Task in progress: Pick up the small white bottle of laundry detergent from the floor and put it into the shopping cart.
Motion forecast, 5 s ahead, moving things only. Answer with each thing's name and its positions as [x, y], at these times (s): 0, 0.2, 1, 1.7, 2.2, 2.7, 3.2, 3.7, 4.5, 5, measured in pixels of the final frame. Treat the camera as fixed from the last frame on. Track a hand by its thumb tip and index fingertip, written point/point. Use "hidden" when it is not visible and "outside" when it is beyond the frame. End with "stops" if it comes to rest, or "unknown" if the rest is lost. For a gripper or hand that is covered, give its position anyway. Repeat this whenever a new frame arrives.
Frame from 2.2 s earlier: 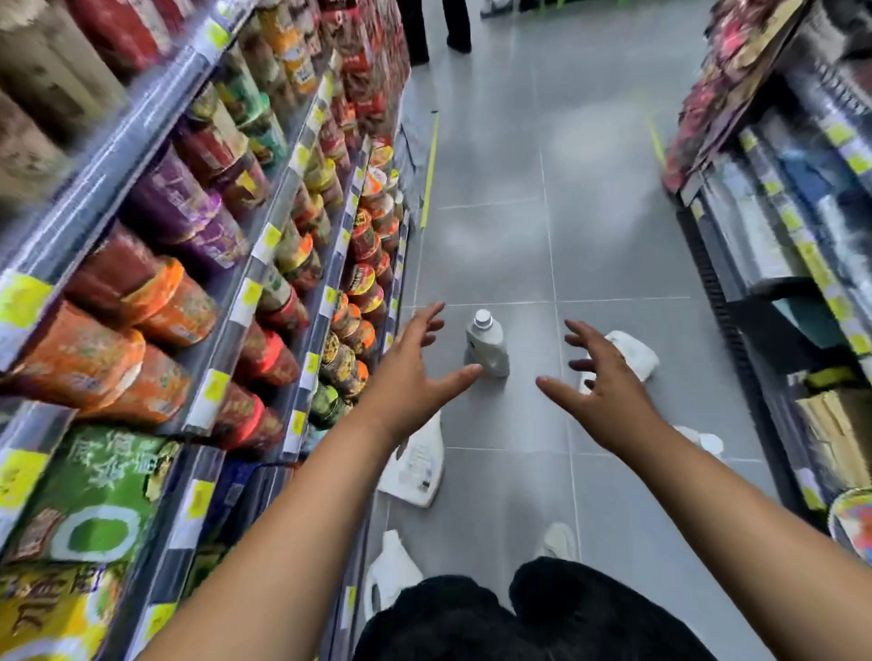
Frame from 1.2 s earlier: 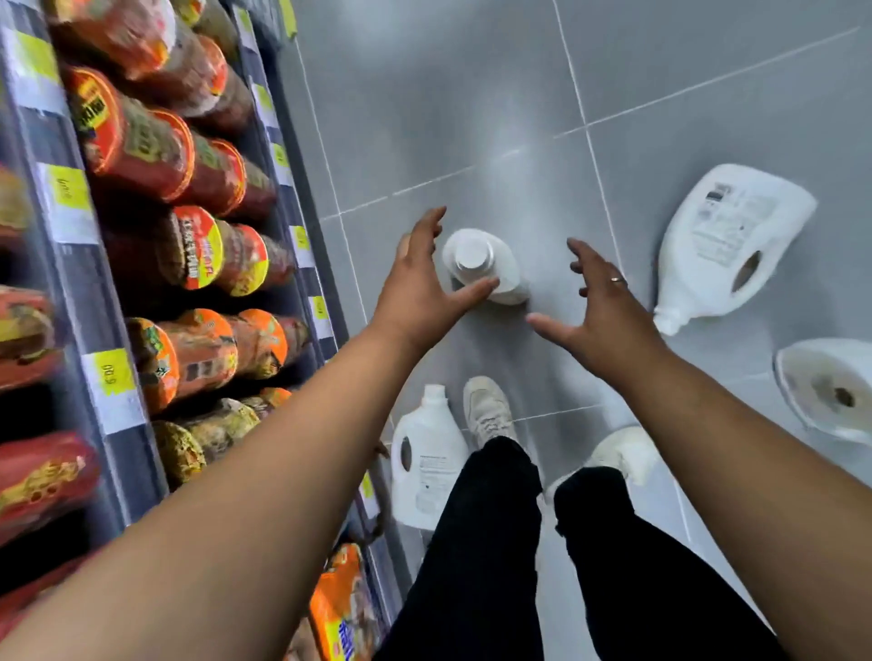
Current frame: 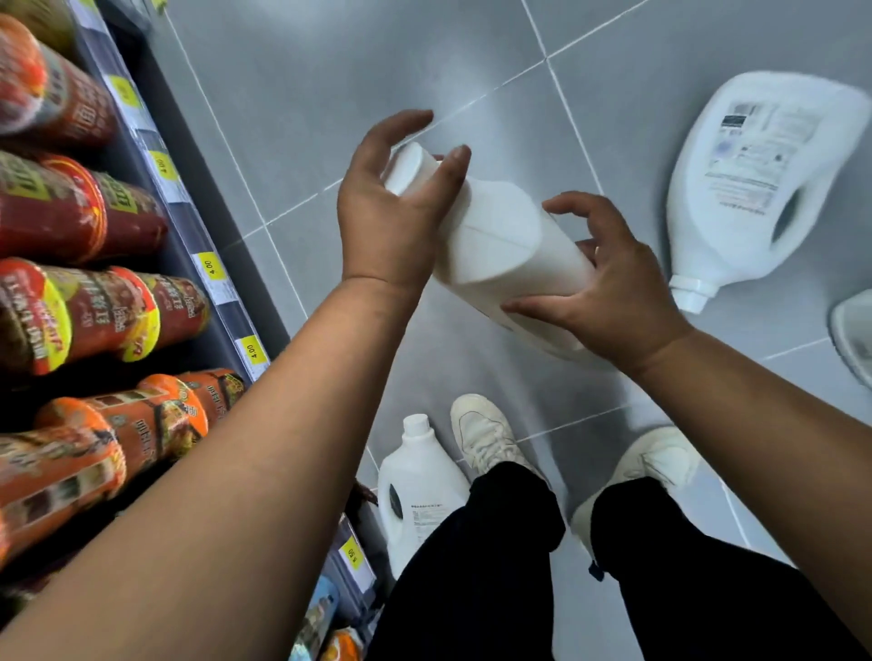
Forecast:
small white detergent bottle: [507, 259] [589, 226] hidden hidden hidden hidden hidden hidden hidden outside
left hand: [459, 155]/[429, 128] outside unknown
right hand: [504, 307]/[543, 207] [606, 297]/[688, 112] unknown

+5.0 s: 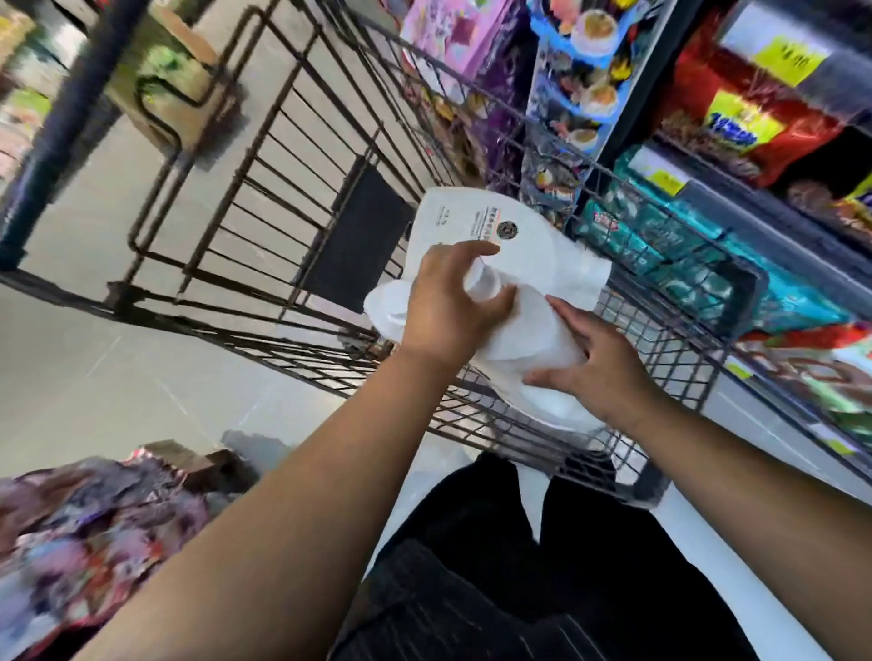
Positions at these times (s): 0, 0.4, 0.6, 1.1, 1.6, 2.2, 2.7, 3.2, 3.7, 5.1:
small white detergent bottle: [529, 343] [533, 342] [534, 343] [555, 345] [547, 348] [556, 369] stops
left hand: [511, 288]/[492, 253] [509, 310]/[500, 282] [515, 321]/[505, 299] [546, 348]/[534, 305] [540, 354]/[531, 310] [642, 334]/[649, 251] outside unknown
right hand: [519, 386]/[541, 301] [528, 384]/[542, 310] [529, 388]/[540, 317] [550, 388]/[567, 317] [534, 391]/[559, 324] [642, 375]/[696, 319] outside unknown

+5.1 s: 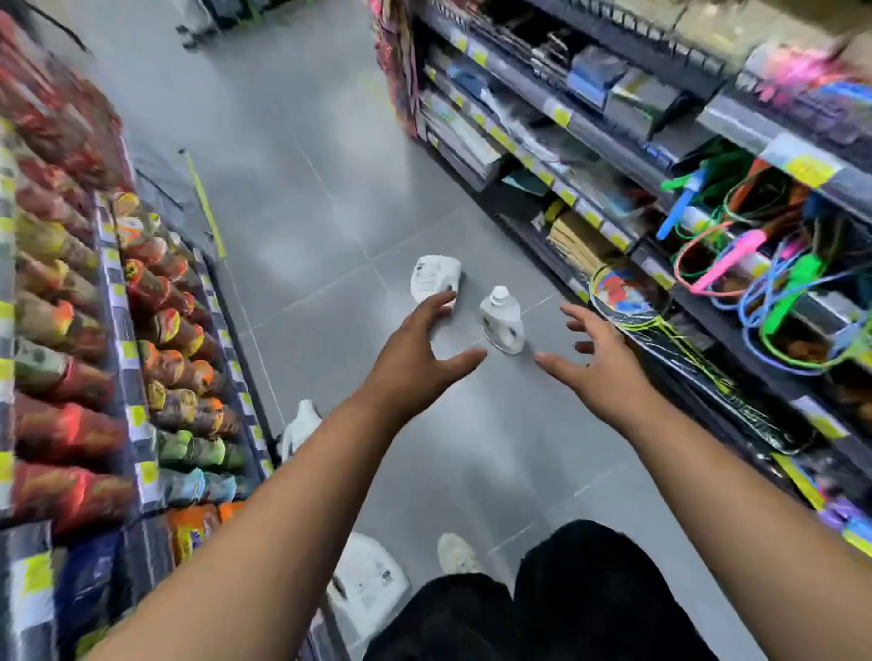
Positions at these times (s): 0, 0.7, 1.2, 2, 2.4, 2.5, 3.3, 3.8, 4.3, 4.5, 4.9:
small white detergent bottle: [501, 322] [501, 322] [501, 322] [509, 316] [545, 297] [562, 290] outside hidden hidden hidden hidden
left hand: [487, 346]/[459, 289] [503, 269]/[502, 245] [510, 302]/[508, 288] [511, 278]/[508, 258] [555, 241]/[560, 226] [576, 224]/[584, 207] outside unknown
right hand: [536, 350]/[559, 300] [520, 288]/[542, 269] [509, 335]/[535, 325] [508, 319]/[520, 321] [535, 283]/[565, 292] [549, 271]/[588, 280] outside unknown

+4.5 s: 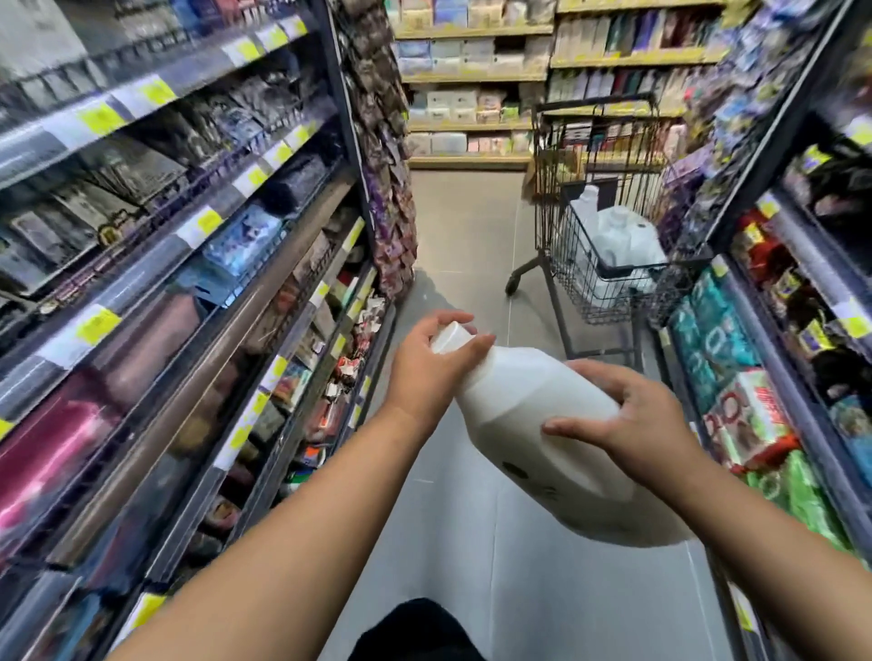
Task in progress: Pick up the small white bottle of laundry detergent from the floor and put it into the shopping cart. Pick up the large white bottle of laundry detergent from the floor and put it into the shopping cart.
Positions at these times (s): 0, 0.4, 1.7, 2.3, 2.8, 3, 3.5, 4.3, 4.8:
small white detergent bottle: [561, 439] [572, 272] [639, 154] [620, 195] [602, 216] [602, 219] [606, 217] hidden hidden
left hand: [490, 338]/[475, 322] [542, 216]/[533, 203] [646, 133]/[646, 127] [620, 183]/[616, 181] [596, 213]/[600, 210] [595, 217]/[601, 215] [607, 215]/[612, 213] [786, 275]/[825, 269] outside
right hand: [542, 432]/[555, 372] [565, 273]/[575, 240] [634, 158]/[655, 158] [619, 196]/[636, 197] [600, 241]/[613, 231] [602, 243]/[615, 234] [613, 235]/[636, 236] [796, 298]/[853, 313] outside

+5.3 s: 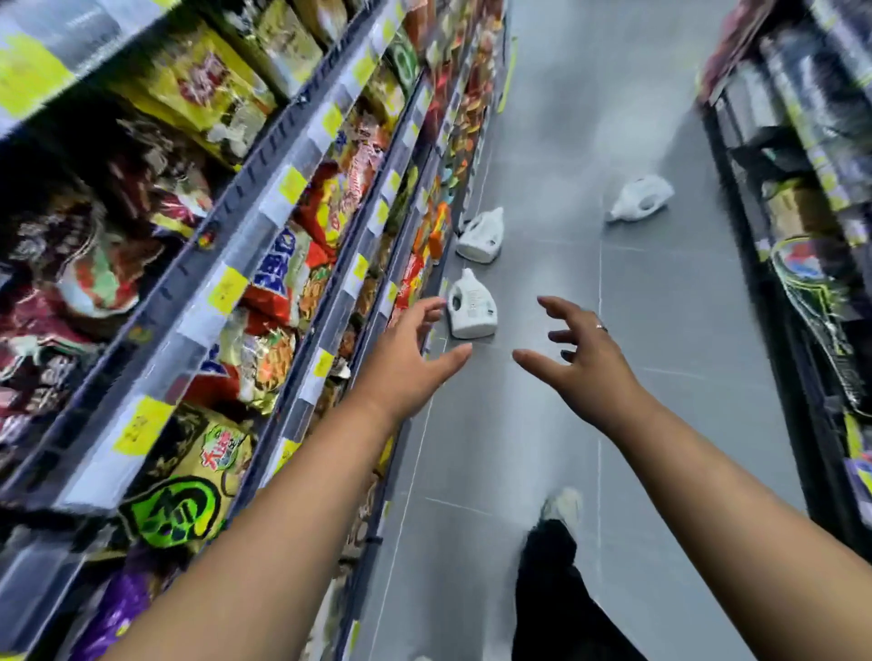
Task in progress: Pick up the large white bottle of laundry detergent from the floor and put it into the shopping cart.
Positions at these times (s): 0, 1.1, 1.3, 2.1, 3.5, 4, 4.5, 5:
large white detergent bottle: [471, 307] [471, 307] [471, 307] [471, 311] [491, 188] [550, 8] outside hidden
left hand: [474, 336]/[455, 292] [492, 187]/[474, 183] [486, 217]/[469, 215] [474, 308]/[456, 312] [493, 178]/[467, 178] outside outside unknown
right hand: [519, 342]/[539, 289] [509, 157]/[510, 149] [498, 190]/[498, 185] [472, 290]/[468, 277] [501, 155]/[500, 133] outside outside unknown

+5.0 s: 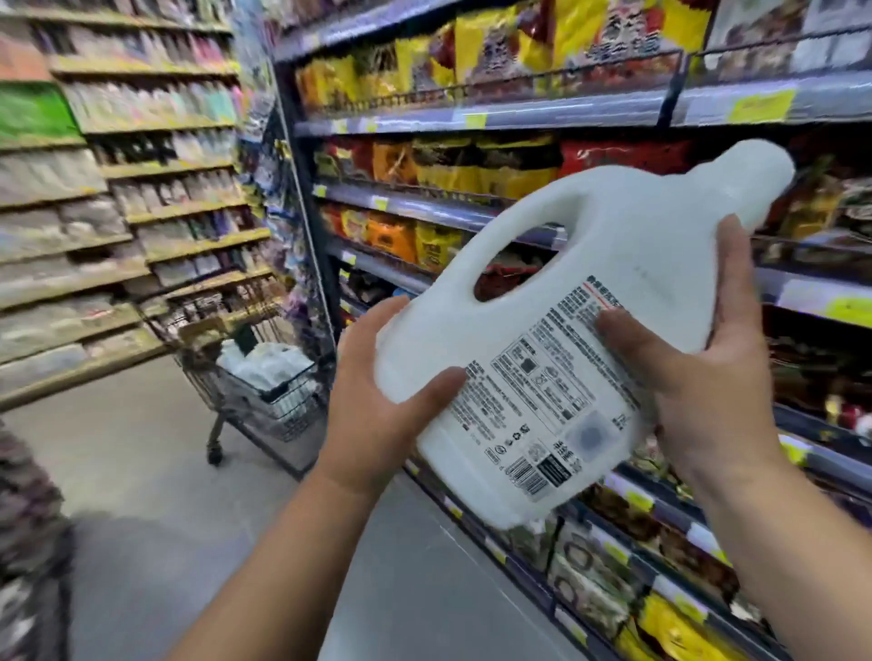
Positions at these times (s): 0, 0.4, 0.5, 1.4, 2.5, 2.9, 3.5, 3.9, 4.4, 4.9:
large white detergent bottle: [565, 334] [340, 317] [297, 310] [240, 291] [265, 343] [274, 347] stops
left hand: [449, 374]/[404, 302] [253, 339]/[219, 307] [222, 329]/[192, 304] [203, 284]/[185, 272] [240, 311]/[244, 310] [249, 316]/[253, 313] [254, 323]/[260, 320] [251, 331]/[258, 323] [264, 309]/[275, 294] [317, 336]/[344, 315]
right hand: [590, 316]/[700, 216] [325, 289]/[372, 230] [284, 286]/[328, 235] [234, 260]/[258, 245] [263, 320]/[290, 324] [272, 324]/[297, 328] [272, 329]/[297, 328] [263, 329]/[288, 323] [281, 312]/[302, 306] [328, 337]/[355, 331]

